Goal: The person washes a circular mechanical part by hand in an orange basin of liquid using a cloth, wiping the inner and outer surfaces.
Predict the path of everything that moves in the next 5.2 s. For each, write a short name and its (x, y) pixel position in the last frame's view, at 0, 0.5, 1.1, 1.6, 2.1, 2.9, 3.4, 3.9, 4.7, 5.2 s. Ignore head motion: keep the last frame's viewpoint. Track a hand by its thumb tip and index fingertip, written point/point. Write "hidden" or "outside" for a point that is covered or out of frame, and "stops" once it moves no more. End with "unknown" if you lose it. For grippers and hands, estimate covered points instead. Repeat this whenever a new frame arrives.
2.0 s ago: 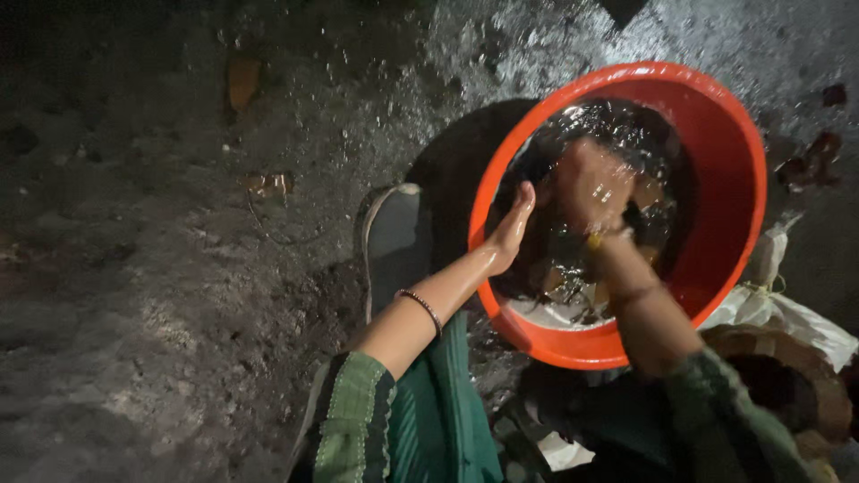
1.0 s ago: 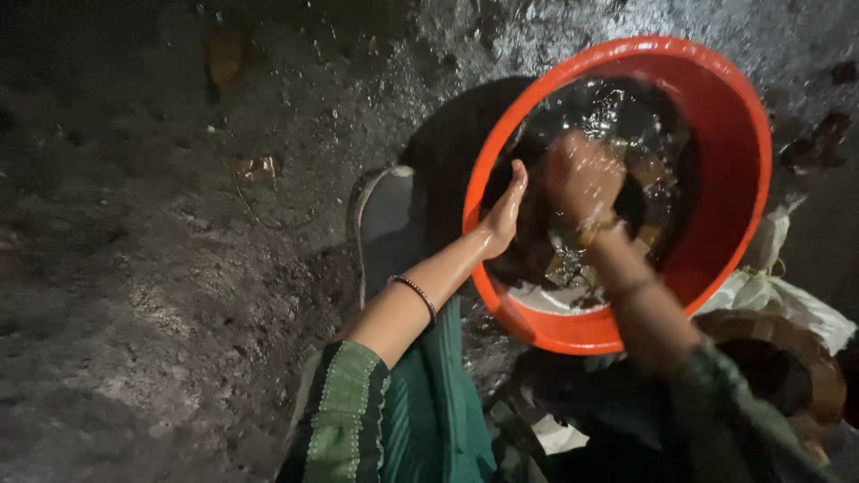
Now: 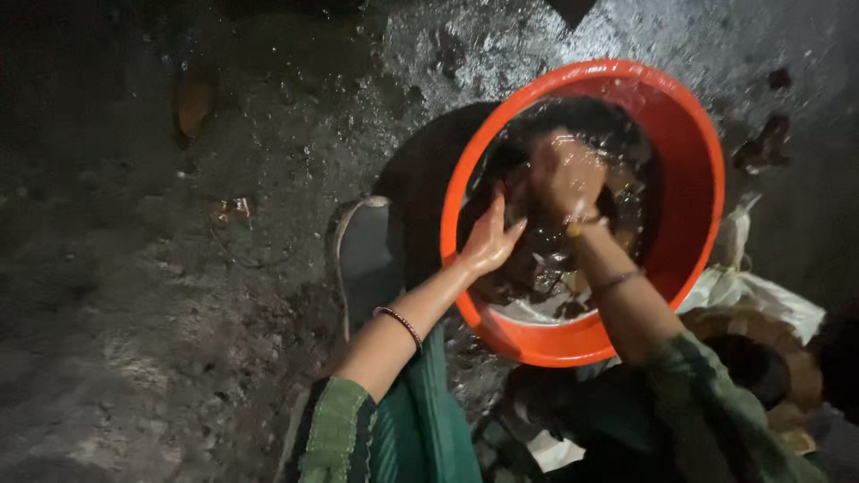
segmented brown metal ring: (570, 225) (577, 213) (574, 220) (570, 219) (571, 216) (578, 209) (571, 215) (572, 215) (568, 213) (558, 220)
left hand: (521, 215)/(498, 180) (519, 225)/(502, 179) (516, 227)/(504, 180) (517, 227)/(502, 178) (520, 228)/(497, 177) (525, 167)/(525, 155) (502, 194)/(501, 173) (505, 187)/(506, 170) (512, 189)/(509, 168) (525, 220)/(501, 173)
right hand: (548, 134)/(559, 142) (623, 126)/(627, 136) (569, 128)/(578, 134) (591, 152)/(595, 158) (553, 197)/(565, 193) (550, 217)/(562, 187) (542, 144)/(551, 145) (530, 161)/(539, 168) (540, 152)/(554, 154) (563, 163)/(578, 160)

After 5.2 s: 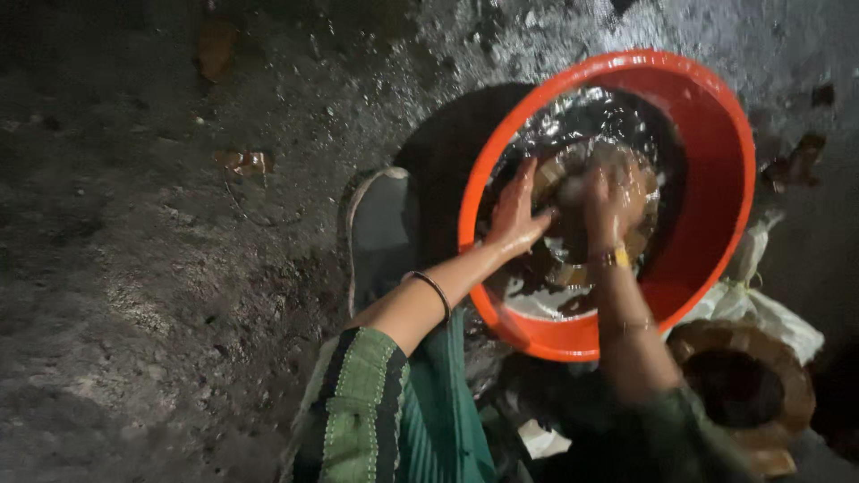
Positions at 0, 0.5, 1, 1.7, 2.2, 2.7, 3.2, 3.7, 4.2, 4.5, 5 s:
segmented brown metal ring: (585, 212) (567, 221) (567, 218) (571, 218) (579, 219) (579, 210) stops
left hand: (551, 209)/(532, 159) (547, 177)/(568, 125) (532, 230)/(540, 188) (515, 237)/(504, 178) (516, 237)/(507, 177) (516, 233)/(505, 172) (512, 236)/(505, 173) (514, 228)/(505, 168) stops
right hand: (602, 153)/(617, 151) (524, 225)/(546, 193) (576, 200)/(597, 181) (543, 138)/(555, 141) (572, 130)/(575, 135) (553, 137)/(569, 139) (543, 151)/(553, 154) (539, 152)/(550, 156) (564, 133)/(577, 132) (535, 143)/(548, 145) (558, 131)/(566, 134)

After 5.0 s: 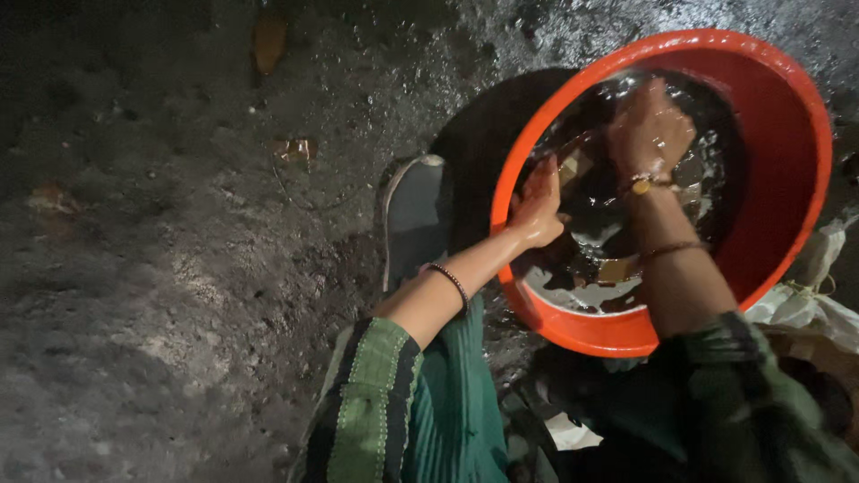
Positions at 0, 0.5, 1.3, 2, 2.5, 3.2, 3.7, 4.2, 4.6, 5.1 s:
left hand: (562, 219)/(548, 156) (564, 220)/(548, 158) (570, 221)/(546, 156) (599, 145)/(587, 122) (546, 165)/(565, 152) (569, 168)/(571, 149) (566, 174)/(574, 154) (561, 168)/(570, 153) (554, 168)/(572, 154) (562, 169)/(569, 158)
right hand: (608, 119)/(617, 122) (598, 132)/(613, 132) (644, 108)/(659, 111) (599, 197)/(611, 178) (615, 127)/(627, 130) (604, 152)/(618, 147) (590, 151)/(607, 137) (613, 122)/(623, 118) (618, 127)/(632, 122) (618, 119)/(633, 111)

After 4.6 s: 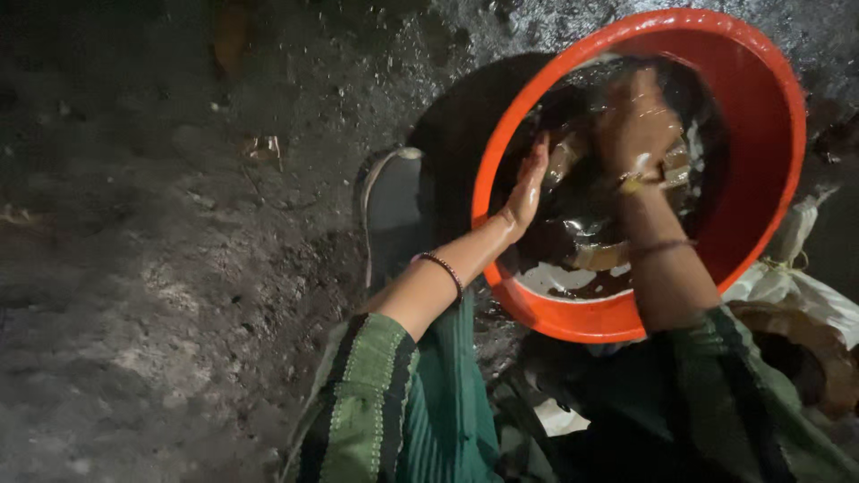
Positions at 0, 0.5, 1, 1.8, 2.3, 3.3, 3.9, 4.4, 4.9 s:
left hand: (535, 154)/(552, 138) (543, 154)/(549, 143) (542, 147)/(554, 134) (612, 134)/(599, 85) (539, 148)/(554, 136) (534, 148)/(560, 139) (556, 151)/(557, 133) (529, 141)/(556, 127) (555, 146)/(551, 127)
right hand: (599, 112)/(613, 107) (599, 104)/(614, 95) (578, 119)/(596, 111) (573, 191)/(581, 167) (568, 129)/(579, 129) (611, 92)/(621, 83) (583, 120)/(595, 120) (613, 113)/(622, 105) (587, 116)/(600, 111)

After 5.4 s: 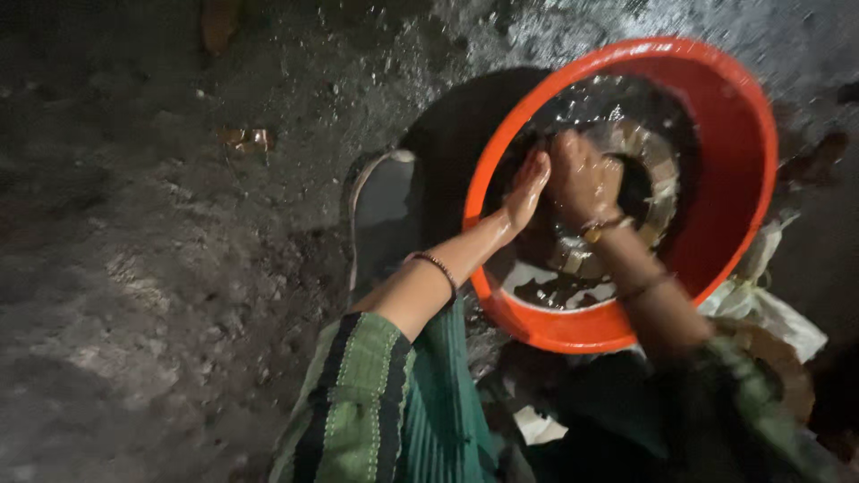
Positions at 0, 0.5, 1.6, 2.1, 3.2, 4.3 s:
segmented brown metal ring: (603, 199) (601, 191) (597, 193) (597, 188) (592, 198) (576, 235)
left hand: (546, 153)/(550, 135) (545, 155)/(548, 138) (544, 158)/(543, 140) (539, 159)/(553, 148) (551, 190)/(563, 131) (532, 227)/(544, 179)
right hand: (565, 135)/(575, 119) (600, 118)/(611, 111) (583, 121)/(591, 117) (589, 104)/(598, 100) (554, 206)/(578, 171) (566, 188)/(580, 181)

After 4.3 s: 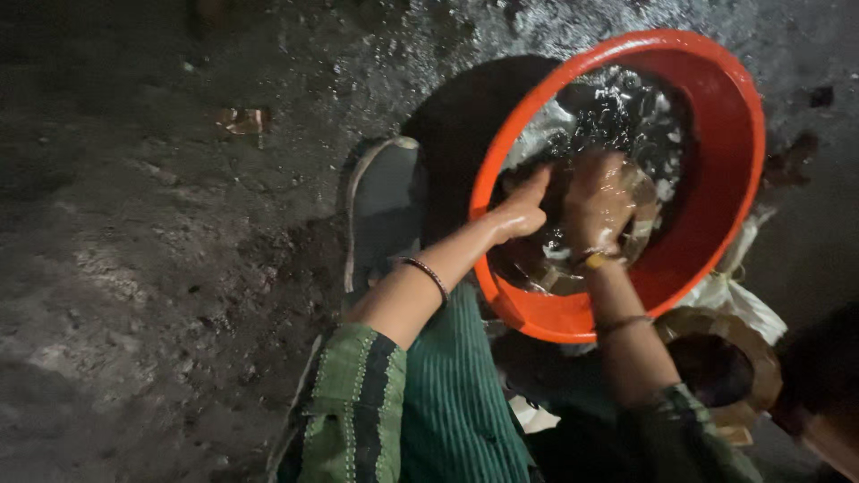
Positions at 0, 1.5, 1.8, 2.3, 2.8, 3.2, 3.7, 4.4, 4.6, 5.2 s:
segmented brown metal ring: (580, 225) (584, 220) (580, 221) (565, 226) (556, 219) (548, 220) (565, 203) stops
wet grey-green cloth wad: hidden hidden hidden hidden (553, 194) (542, 205) (555, 206) (526, 184) (518, 172) (512, 169)
left hand: (535, 216)/(549, 167) (524, 207)/(543, 153) (512, 210)/(539, 158) (506, 214)/(529, 161) (506, 226)/(523, 176) (526, 250)/(551, 199) (538, 222)/(561, 179) (525, 184)/(515, 151) (516, 177)/(509, 141) (514, 173)/(498, 139)
right hand: (575, 177)/(589, 171) (573, 169)/(585, 155) (586, 155)/(598, 153) (570, 166)/(577, 158) (551, 204)/(556, 198) (608, 228)/(619, 202) (651, 216)/(662, 202) (568, 196)/(553, 149) (555, 187)/(546, 142) (555, 160)/(544, 139)

